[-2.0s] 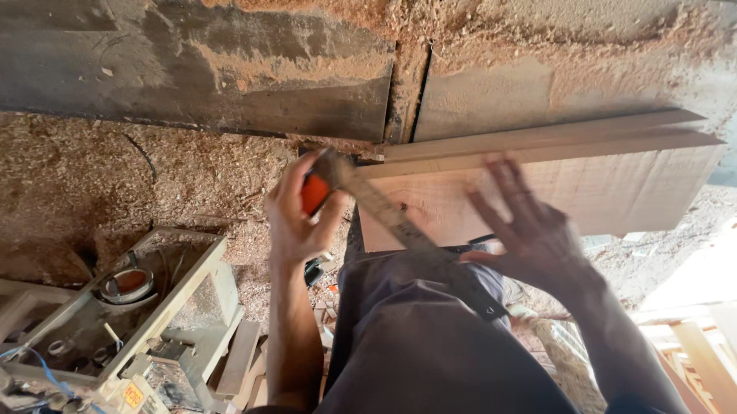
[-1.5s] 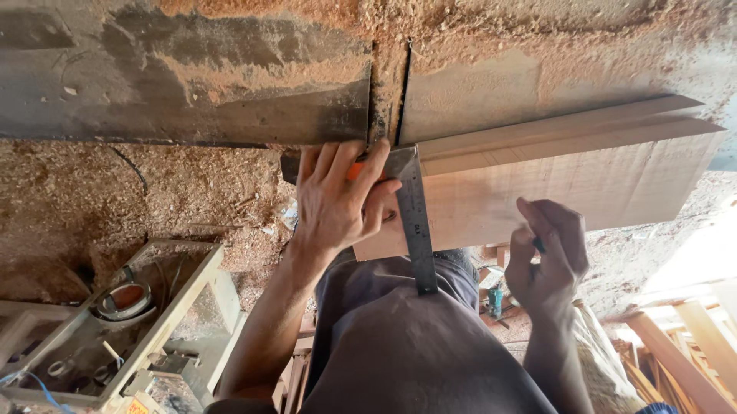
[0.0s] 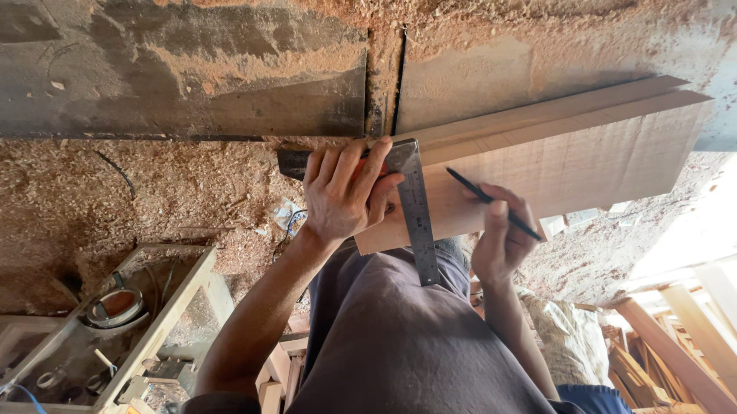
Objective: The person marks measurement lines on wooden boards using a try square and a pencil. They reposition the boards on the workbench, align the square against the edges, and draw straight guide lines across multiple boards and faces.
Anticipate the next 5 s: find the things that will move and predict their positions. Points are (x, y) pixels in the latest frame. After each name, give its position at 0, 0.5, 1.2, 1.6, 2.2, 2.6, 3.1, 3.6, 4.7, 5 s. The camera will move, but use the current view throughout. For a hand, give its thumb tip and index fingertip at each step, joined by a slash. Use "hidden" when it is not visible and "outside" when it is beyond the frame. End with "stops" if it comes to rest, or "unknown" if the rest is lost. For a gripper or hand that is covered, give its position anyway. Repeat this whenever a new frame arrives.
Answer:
metal try square with orange handle: (410, 179) (409, 180) (407, 178) (420, 181) (465, 170) (459, 172) (456, 171) (458, 170) (481, 165) (485, 165)
dark pencil: (494, 205) (459, 286) (564, 184) (552, 189) (550, 199) (549, 201) (546, 205) (496, 208) (597, 159) (590, 161)
left hand: (402, 178)/(386, 137) (399, 174)/(382, 134) (400, 176)/(383, 136) (413, 179)/(397, 139) (454, 173)/(445, 130) (451, 170)/(429, 135) (450, 173)/(429, 136) (450, 167)/(431, 131) (470, 162)/(458, 120) (469, 165)/(462, 119)
right hand: (500, 202)/(489, 185) (453, 274)/(451, 261) (558, 196)/(574, 157) (539, 198)/(561, 168) (544, 204)/(556, 177) (543, 209)/(546, 177) (540, 212)/(539, 179) (497, 214)/(495, 194) (611, 174)/(603, 139) (603, 171)/(595, 138)

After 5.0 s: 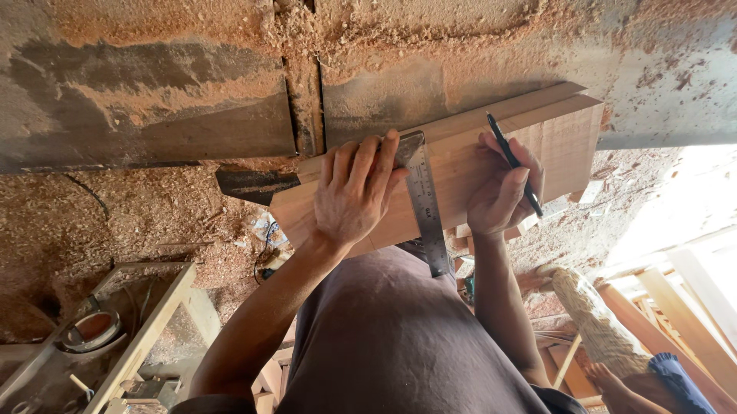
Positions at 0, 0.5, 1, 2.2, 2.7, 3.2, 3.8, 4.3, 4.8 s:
metal try square with orange handle: (418, 173) (421, 171) (419, 171) (417, 164) (411, 177) (349, 174) (222, 262) (243, 202) (366, 172)
dark pencil: (515, 164) (508, 166) (488, 174) (484, 118) (622, 153) (573, 169) (521, 152) (571, 159) (564, 161)
wooden board with a knot: (444, 178) (444, 178) (444, 178) (444, 178) (444, 178) (424, 185) (417, 191) (418, 189) (429, 187)
left hand: (406, 173)/(391, 131) (410, 170)/(396, 132) (406, 167)/(391, 131) (403, 157)/(390, 122) (402, 164)/(379, 135) (329, 158)/(304, 150) (195, 230)/(220, 224) (210, 202)/(208, 194) (340, 163)/(314, 139)
right hand: (525, 173)/(517, 142) (516, 173)/(507, 144) (490, 170)/(478, 152) (487, 134)/(481, 108) (599, 147)/(610, 127) (545, 163)/(567, 152) (469, 174)/(507, 140) (510, 168)/(558, 141) (503, 172)/(555, 143)

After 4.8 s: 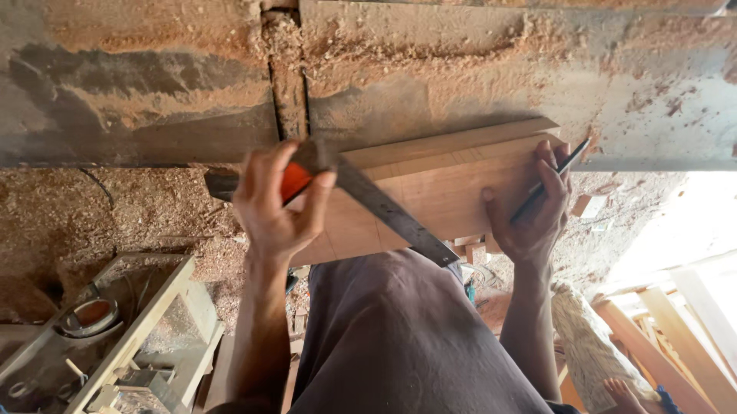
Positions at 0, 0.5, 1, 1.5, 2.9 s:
metal try square with orange handle: (351, 182) (429, 174) (436, 180) stops
dark pencil: (550, 181) (537, 180) (529, 183) (531, 231) (490, 213)
left hand: (326, 173)/(301, 147) (420, 168)/(409, 127) (430, 174)/(416, 133) stops
right hand: (491, 188)/(542, 162) (485, 190)/(524, 164) (485, 188)/(514, 167) (522, 223)/(528, 199) (484, 201)/(484, 185)

